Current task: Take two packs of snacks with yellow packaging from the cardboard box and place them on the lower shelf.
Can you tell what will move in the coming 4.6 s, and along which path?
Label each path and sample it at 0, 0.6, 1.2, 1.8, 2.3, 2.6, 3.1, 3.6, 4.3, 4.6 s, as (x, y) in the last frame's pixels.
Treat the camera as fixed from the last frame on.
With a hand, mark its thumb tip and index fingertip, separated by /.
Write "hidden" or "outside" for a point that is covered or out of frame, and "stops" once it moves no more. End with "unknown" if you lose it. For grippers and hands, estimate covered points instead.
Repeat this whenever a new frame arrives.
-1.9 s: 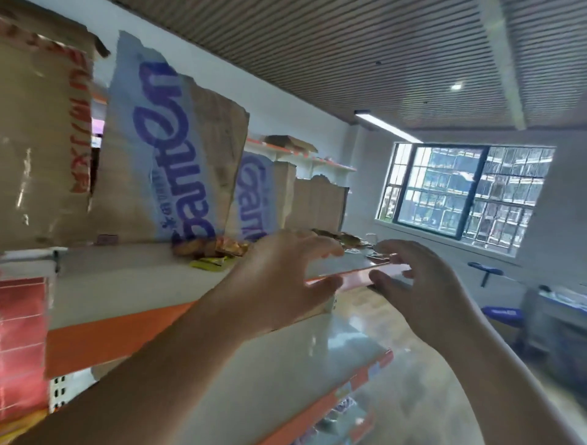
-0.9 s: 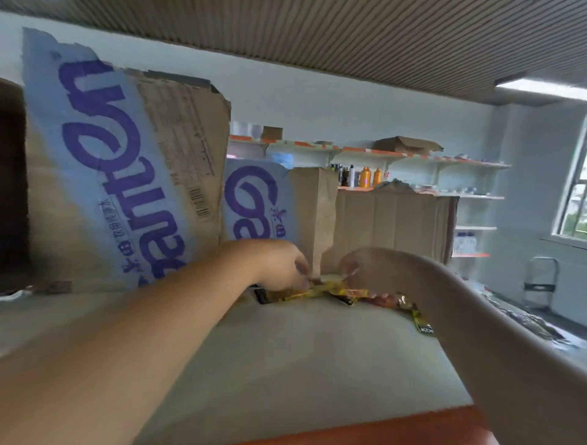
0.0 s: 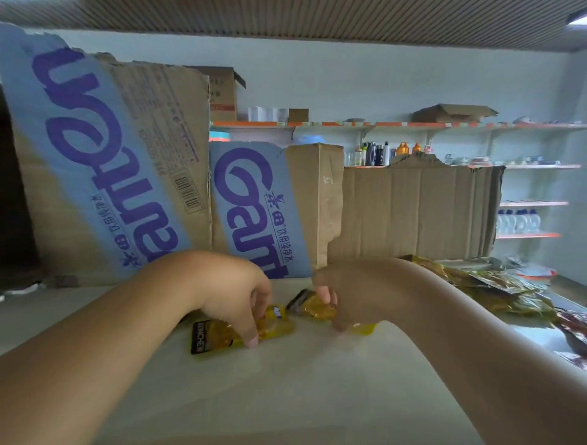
yellow snack pack: (238, 331) (219, 337) (220, 341) (213, 309) (183, 188) hidden hidden hidden outside outside
yellow snack pack: (323, 309) (319, 335) (332, 333) (320, 293) (307, 157) hidden hidden hidden outside outside
left hand: (261, 346)/(260, 317) (258, 349)/(245, 315) (250, 358)/(241, 321) (244, 320)/(233, 298) (201, 227)/(187, 178) outside unknown
right hand: (336, 327)/(328, 304) (333, 318)/(294, 301) (312, 342)/(322, 311) (317, 303)/(321, 286) (294, 210)/(302, 177) (69, 244)/(112, 187) unknown

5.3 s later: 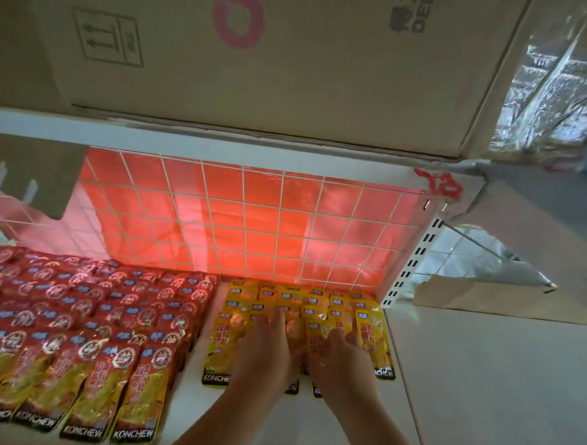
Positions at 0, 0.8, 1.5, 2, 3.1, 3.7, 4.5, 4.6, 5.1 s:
yellow snack pack: (316, 344) (315, 355) (320, 357) stops
left hand: (303, 341)/(281, 309) (303, 346)/(284, 318) (308, 288)/(299, 262) (537, 67)/(506, 23) unknown
right hand: (308, 349)/(325, 341) (308, 346)/(321, 339) (324, 264)/(334, 262) (565, 52)/(572, 43) unknown

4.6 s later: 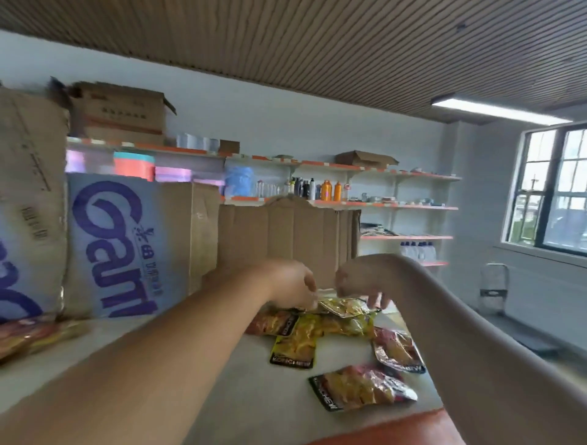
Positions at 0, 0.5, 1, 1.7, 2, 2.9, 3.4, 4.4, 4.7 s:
yellow snack pack: hidden hidden (309, 302) (322, 256) (337, 219) hidden hidden hidden outside
yellow snack pack: hidden hidden (348, 309) (356, 251) (364, 216) hidden hidden hidden outside
left hand: (320, 301)/(320, 288) (328, 329)/(313, 318) (310, 317)/(296, 313) (305, 280)/(309, 262) (309, 245)/(311, 220) unknown
right hand: (339, 291)/(341, 290) (334, 307)/(331, 306) (344, 338)/(344, 314) (345, 272)/(354, 254) (338, 238)/(351, 224) outside unknown

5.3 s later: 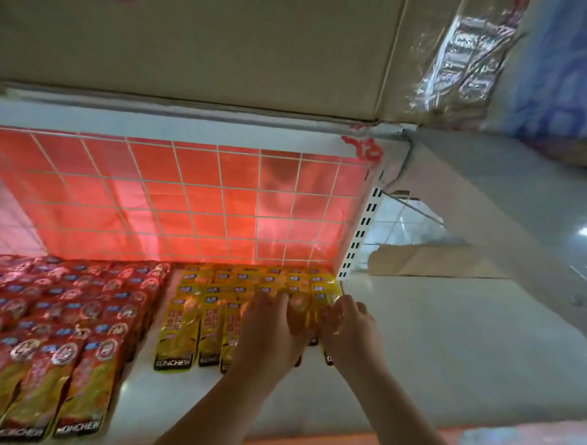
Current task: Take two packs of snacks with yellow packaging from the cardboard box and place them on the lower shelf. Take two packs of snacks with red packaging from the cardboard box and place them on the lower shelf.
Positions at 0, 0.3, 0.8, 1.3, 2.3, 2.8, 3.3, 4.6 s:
yellow snack pack: (299, 317) (306, 317) (305, 324) stops
yellow snack pack: (326, 317) (325, 320) (327, 322) (329, 328) (336, 324) stops
left hand: (313, 320)/(292, 311) (320, 322)/(303, 300) (311, 322)/(296, 298) (316, 323)/(297, 295) (300, 270)/(297, 241) (302, 153)/(316, 105) unknown
right hand: (319, 321)/(333, 311) (321, 321)/(334, 315) (319, 323)/(334, 314) (319, 326)/(335, 319) (303, 255)/(308, 253) (313, 117)/(305, 114) unknown

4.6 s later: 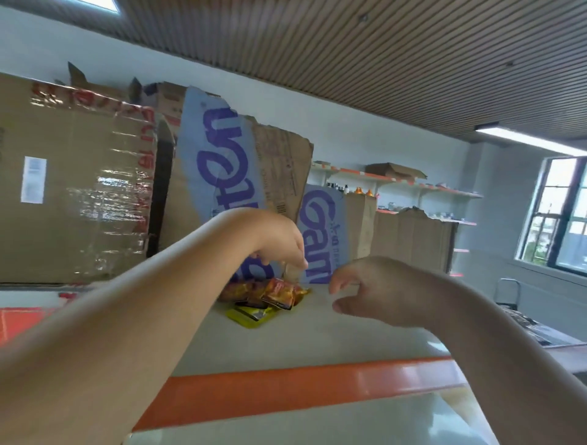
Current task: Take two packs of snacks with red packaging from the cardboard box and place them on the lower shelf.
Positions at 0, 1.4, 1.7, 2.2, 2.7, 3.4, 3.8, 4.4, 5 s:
red snack pack: (243, 293) (225, 296) (263, 246) (247, 207) hidden hidden hidden hidden outside
red snack pack: (280, 295) (312, 296) (298, 254) (303, 211) outside hidden hidden outside outside
left hand: (308, 263)/(303, 259) (245, 297)/(238, 276) (255, 260)/(249, 248) (233, 230)/(224, 206) unknown
right hand: (329, 304)/(325, 296) (297, 306)/(303, 291) (288, 267)/(298, 260) (278, 217)/(294, 214) outside unknown

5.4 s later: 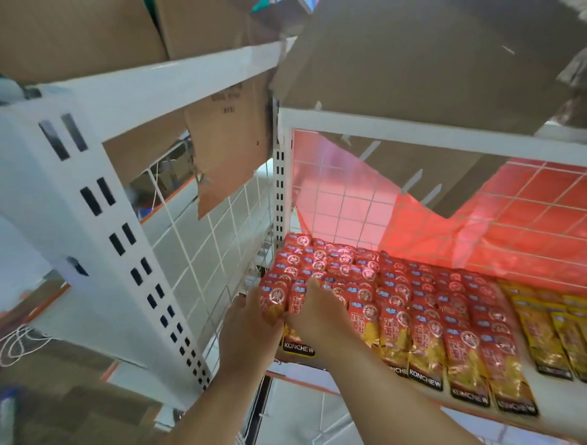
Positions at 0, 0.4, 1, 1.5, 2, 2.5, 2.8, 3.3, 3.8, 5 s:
red snack pack: (272, 301) (270, 306) (272, 307) (273, 311) (320, 344) hidden hidden hidden hidden hidden
red snack pack: (298, 317) (295, 323) (295, 326) (298, 327) (347, 336) hidden hidden hidden hidden hidden
left hand: (285, 307)/(265, 289) (282, 318)/(263, 294) (280, 316)/(266, 297) (282, 309)/(266, 289) (384, 243)/(379, 215) unknown
right hand: (282, 312)/(305, 288) (296, 313)/(308, 287) (309, 313)/(313, 283) (303, 298)/(314, 278) (394, 255)/(401, 232) outside unknown

